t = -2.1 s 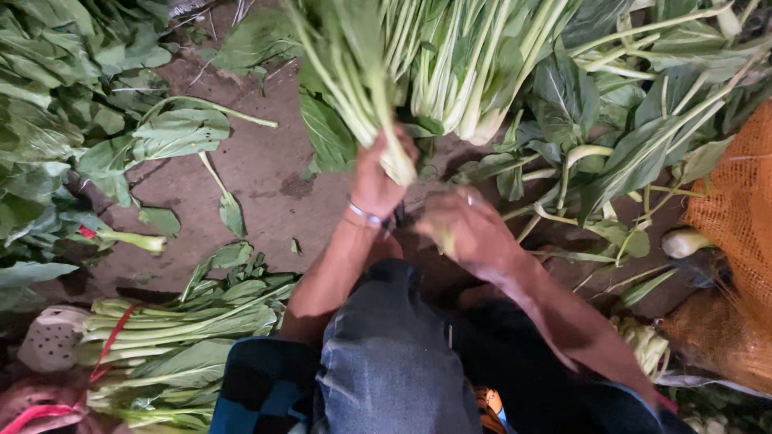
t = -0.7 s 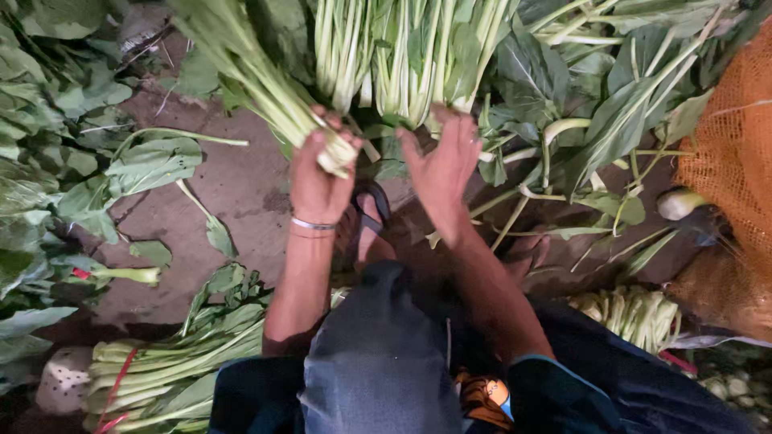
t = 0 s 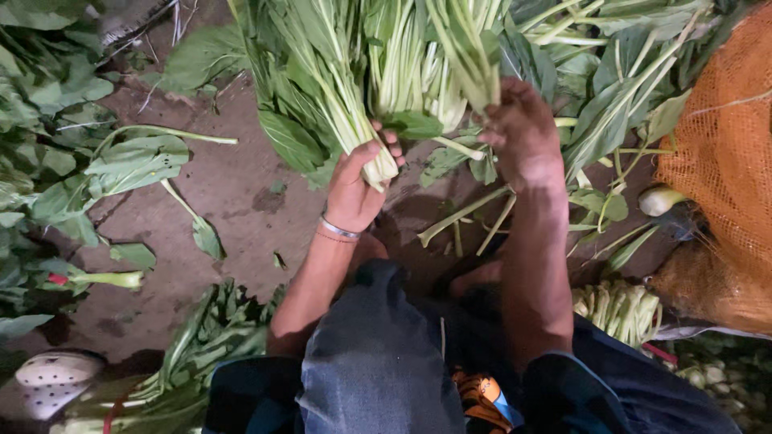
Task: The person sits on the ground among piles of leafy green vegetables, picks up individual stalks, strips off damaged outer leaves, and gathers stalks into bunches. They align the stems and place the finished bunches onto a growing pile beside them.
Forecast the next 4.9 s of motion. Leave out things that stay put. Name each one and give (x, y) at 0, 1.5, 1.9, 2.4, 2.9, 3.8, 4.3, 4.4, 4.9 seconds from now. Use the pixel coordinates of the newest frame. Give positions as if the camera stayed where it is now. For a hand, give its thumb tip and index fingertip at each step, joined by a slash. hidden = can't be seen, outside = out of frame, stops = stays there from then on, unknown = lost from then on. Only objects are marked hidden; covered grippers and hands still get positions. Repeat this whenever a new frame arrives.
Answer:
bunch of leafy greens with pale stems: (323, 87) (365, 87) (257, 92) (306, 84) (309, 93) (316, 83) (429, 184) (446, 213) (453, 242)
left hand: (372, 146)/(375, 124) (384, 169)/(409, 139) (336, 165)/(352, 133) (350, 143)/(367, 120) (351, 151)/(368, 122) (366, 169)/(380, 122) (397, 173)/(404, 159) (405, 172)/(415, 157) (433, 182)/(447, 160)
right hand: (494, 105)/(491, 89) (466, 139)/(470, 107) (333, 156)/(348, 122) (369, 178)/(373, 145) (391, 197)/(419, 180) (385, 159)/(412, 117) (395, 213)/(396, 169) (397, 214)/(396, 172) (408, 193)/(409, 159)

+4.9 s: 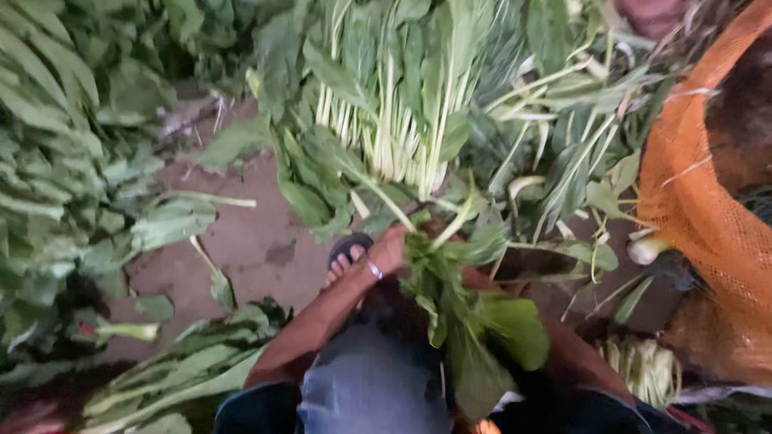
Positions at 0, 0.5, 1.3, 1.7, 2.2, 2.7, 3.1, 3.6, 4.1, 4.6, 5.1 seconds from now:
bunch of leafy greens with pale stems: (452, 295) (471, 191) (443, 193) (440, 208) (551, 36) outside outside (380, 66) (291, 188) (240, 242) (219, 211)
left hand: (431, 241)/(443, 221) (423, 272)/(414, 203) (462, 194)/(420, 166) (422, 122)/(439, 122) (212, 87)/(181, 88) (233, 184)/(187, 196) (237, 185)/(193, 195) (350, 137)/(360, 133) (237, 165)/(267, 142) (127, 189)/(150, 171) unknown
right hand: (408, 250)/(407, 220) (412, 244)/(413, 223) (442, 260)/(433, 244) (473, 312)/(455, 298) (630, 144)/(559, 123) outside outside (405, 110)/(399, 108) (360, 280)/(337, 235) (328, 318)/(322, 252) (274, 284)/(285, 242)

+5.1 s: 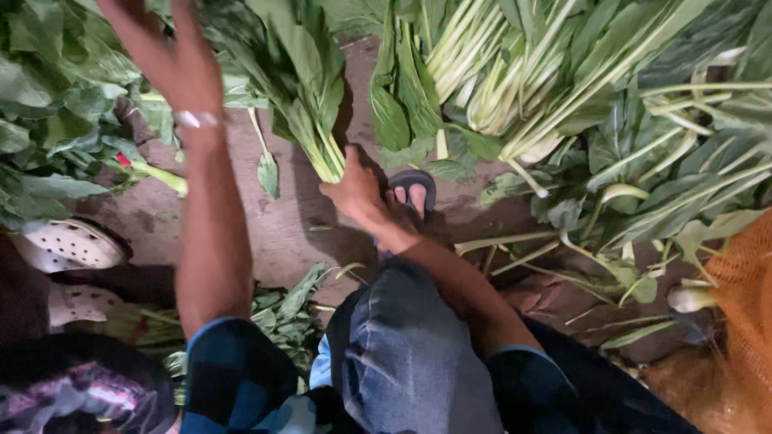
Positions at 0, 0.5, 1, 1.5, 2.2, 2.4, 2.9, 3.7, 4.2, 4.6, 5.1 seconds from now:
bunch of leafy greens with pale stems: (296, 84) (306, 102) stops
bunch of leafy greens with pale stems: hidden (413, 90) (387, 98) (536, 194) (509, 219) (497, 220) (446, 220) (399, 45) (410, 45) (431, 71) (348, 30)
right hand: (320, 183)/(344, 143) (398, 162)/(413, 134) (477, 116)/(490, 92) (540, 175)/(568, 141) (516, 232)/(523, 201) (499, 242)/(514, 215) (519, 289)/(530, 264) (504, 162)/(497, 155) (610, 161)/(562, 144) (463, 171)/(495, 141) (480, 150)/(508, 115)

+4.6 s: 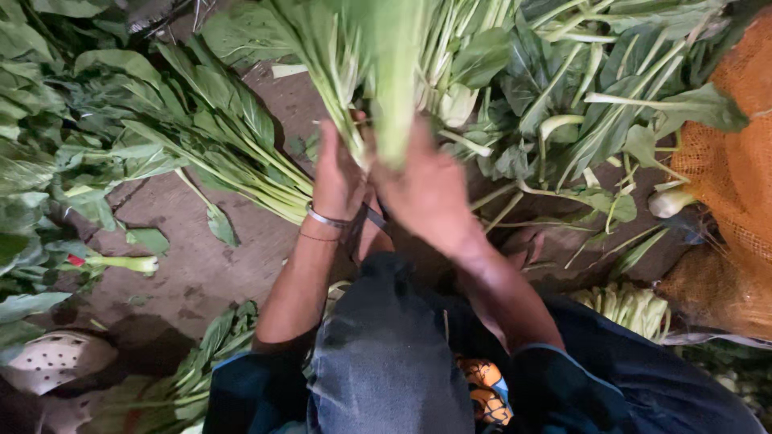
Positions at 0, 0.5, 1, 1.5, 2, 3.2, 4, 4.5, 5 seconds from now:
bunch of leafy greens with pale stems: (326, 72) (223, 61) (233, 65) (305, 45) (273, 55) (363, 60) (361, 68) (367, 79) (373, 65)
light green leaf with long stalk: hidden (376, 155) (644, 101) stops
left hand: (327, 120)/(356, 121) (292, 102)/(274, 91) (293, 94)/(279, 80) (353, 89)/(352, 63) (322, 105)/(322, 75) (412, 112)/(408, 108) (343, 111)/(373, 103) (386, 134)/(396, 114) (394, 126)/(396, 110)
right hand: (383, 154)/(404, 116) (405, 129)/(416, 88) (423, 109)/(415, 85) (395, 49)/(379, 44) (617, 120)/(543, 74) (434, 129)/(457, 81) (517, 111)/(485, 104) (410, 117)/(451, 64) (392, 130)/(441, 52)

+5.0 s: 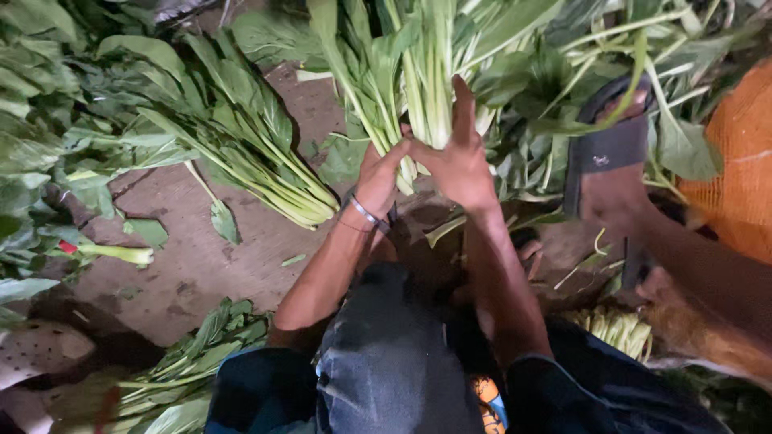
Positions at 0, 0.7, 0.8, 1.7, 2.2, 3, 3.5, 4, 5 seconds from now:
bunch of leafy greens with pale stems: (241, 142) (241, 142) (241, 142) (238, 150) (236, 155) (273, 133) (271, 113) (209, 121) (307, 167)
bunch of leafy greens with pale stems: (392, 78) (363, 80) (370, 92) (314, 128) hidden hidden hidden hidden hidden
green leaf with curved stalk: (603, 118) (580, 123) (580, 123) (580, 123) hidden hidden hidden hidden hidden
left hand: (405, 138)/(407, 123) (371, 133)/(391, 115) (397, 145)/(392, 118) (342, 162)/(310, 122) (303, 192)/(263, 180) (317, 172)/(298, 145) (286, 122)/(290, 105) (307, 181)/(271, 139) (341, 188)/(308, 141)
right hand: (406, 142)/(459, 74) (391, 165)/(406, 113) (400, 140)/(413, 111) (311, 166)/(313, 130) (268, 204)/(281, 156) (289, 166)/(295, 151) (280, 102)/(302, 111) (293, 222)/(234, 112) (367, 234)/(326, 185)

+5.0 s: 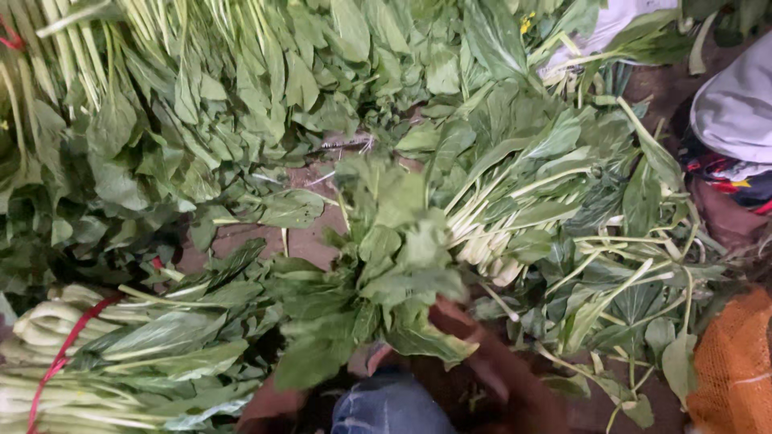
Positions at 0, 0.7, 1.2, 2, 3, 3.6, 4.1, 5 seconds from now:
bunch of leafy greens with pale stems: (374, 271) (374, 265) (414, 203) (419, 205) (350, 236) (372, 301) (402, 267) (368, 290)
left hand: (385, 299)/(373, 256) (381, 298)/(365, 248) (406, 301)/(387, 253) (421, 310)/(425, 275) (370, 288)/(361, 259) (365, 267)/(352, 246) (374, 238)/(358, 221) (367, 285)/(357, 266)
right hand: (408, 334)/(387, 287) (385, 315)/(368, 285) (428, 253)/(387, 242) (452, 242)/(387, 234) (370, 279)/(364, 252) (403, 316)/(391, 294) (402, 291)/(389, 272) (415, 299)/(403, 279)

